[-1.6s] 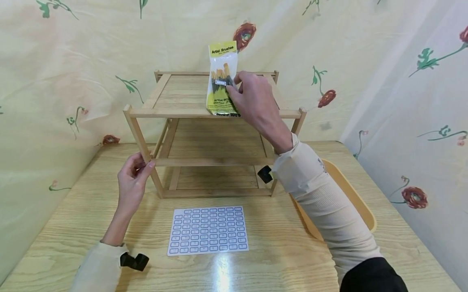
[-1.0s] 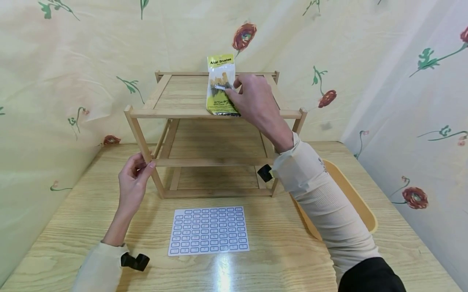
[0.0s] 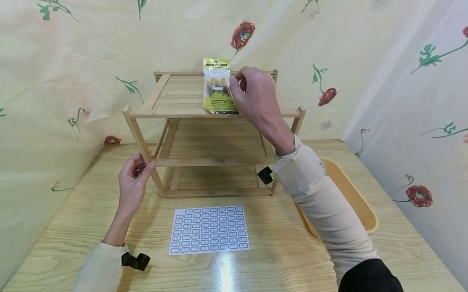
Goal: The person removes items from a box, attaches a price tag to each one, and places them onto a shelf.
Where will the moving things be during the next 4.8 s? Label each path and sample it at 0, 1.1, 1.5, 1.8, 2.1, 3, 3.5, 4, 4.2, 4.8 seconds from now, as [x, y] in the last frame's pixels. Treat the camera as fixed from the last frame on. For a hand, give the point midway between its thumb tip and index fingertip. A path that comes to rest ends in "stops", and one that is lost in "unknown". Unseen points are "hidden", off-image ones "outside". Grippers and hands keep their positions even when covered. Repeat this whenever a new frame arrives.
left hand: [159, 159] [158, 159] [158, 159] [159, 159] [158, 159] [153, 169] [162, 178] [177, 182] [182, 184] [197, 186]
right hand: [242, 80] [262, 104] [268, 116] [272, 125] [276, 133] [291, 147] [300, 149] [307, 152] [311, 152] [319, 153]

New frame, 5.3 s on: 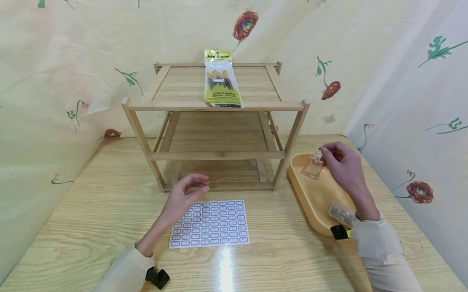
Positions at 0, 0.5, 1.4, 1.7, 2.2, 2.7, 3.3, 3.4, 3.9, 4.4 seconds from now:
left hand: [215, 185] [228, 188] [245, 192] [252, 192] [265, 196] [275, 199] [284, 200] [286, 201] [293, 204] [303, 206]
right hand: [329, 149] [335, 148] [337, 147] [338, 146] [335, 149] [333, 150] [331, 153] [331, 153] [329, 157] [328, 161]

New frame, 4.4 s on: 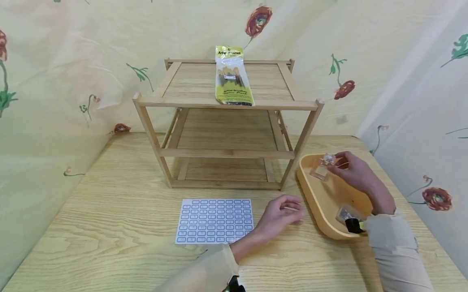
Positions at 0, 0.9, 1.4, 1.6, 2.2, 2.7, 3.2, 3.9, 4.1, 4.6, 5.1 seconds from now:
left hand: [311, 208] [324, 210] [326, 207] stops

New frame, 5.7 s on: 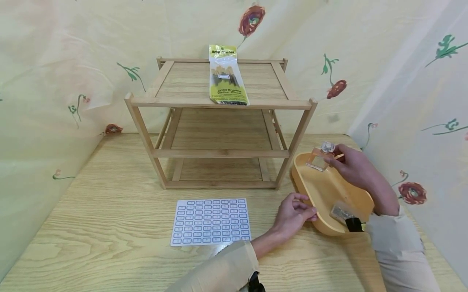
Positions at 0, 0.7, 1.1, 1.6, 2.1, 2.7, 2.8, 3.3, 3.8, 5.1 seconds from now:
small glass perfume bottle: [321, 158] [321, 160] [319, 164] [312, 170] [307, 175] [298, 179] [297, 180] [290, 186] [284, 189] [273, 195]
left hand: [321, 204] [322, 204] [321, 205] [319, 207] [312, 210] [292, 204] [288, 203] [269, 199] [248, 194] [205, 190]
right hand: [336, 159] [336, 161] [335, 166] [328, 171] [323, 176] [313, 180] [312, 182] [304, 187] [297, 190] [286, 195]

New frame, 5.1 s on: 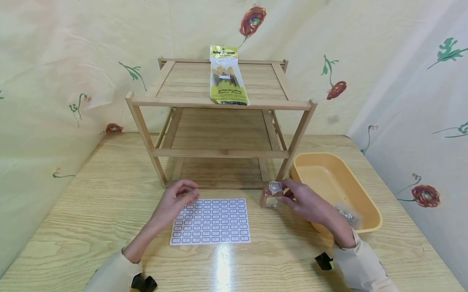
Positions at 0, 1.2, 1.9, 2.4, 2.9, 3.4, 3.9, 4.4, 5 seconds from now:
left hand: [205, 190] [190, 189] [184, 196] [188, 202] [187, 202] [186, 204] stops
right hand: [286, 195] [285, 196] [289, 194] [256, 211] [250, 207] stops

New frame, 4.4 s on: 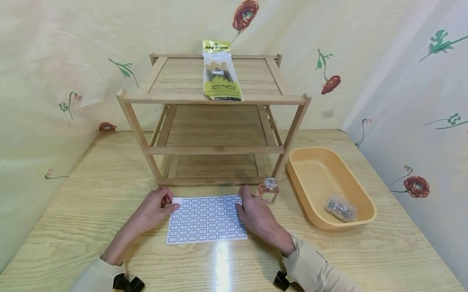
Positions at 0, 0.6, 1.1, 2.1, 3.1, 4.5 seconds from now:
left hand: [183, 205] [182, 204] [181, 198] [185, 191] [188, 197] [195, 202]
right hand: [246, 200] [245, 201] [240, 198] [249, 192] [229, 198] [200, 204]

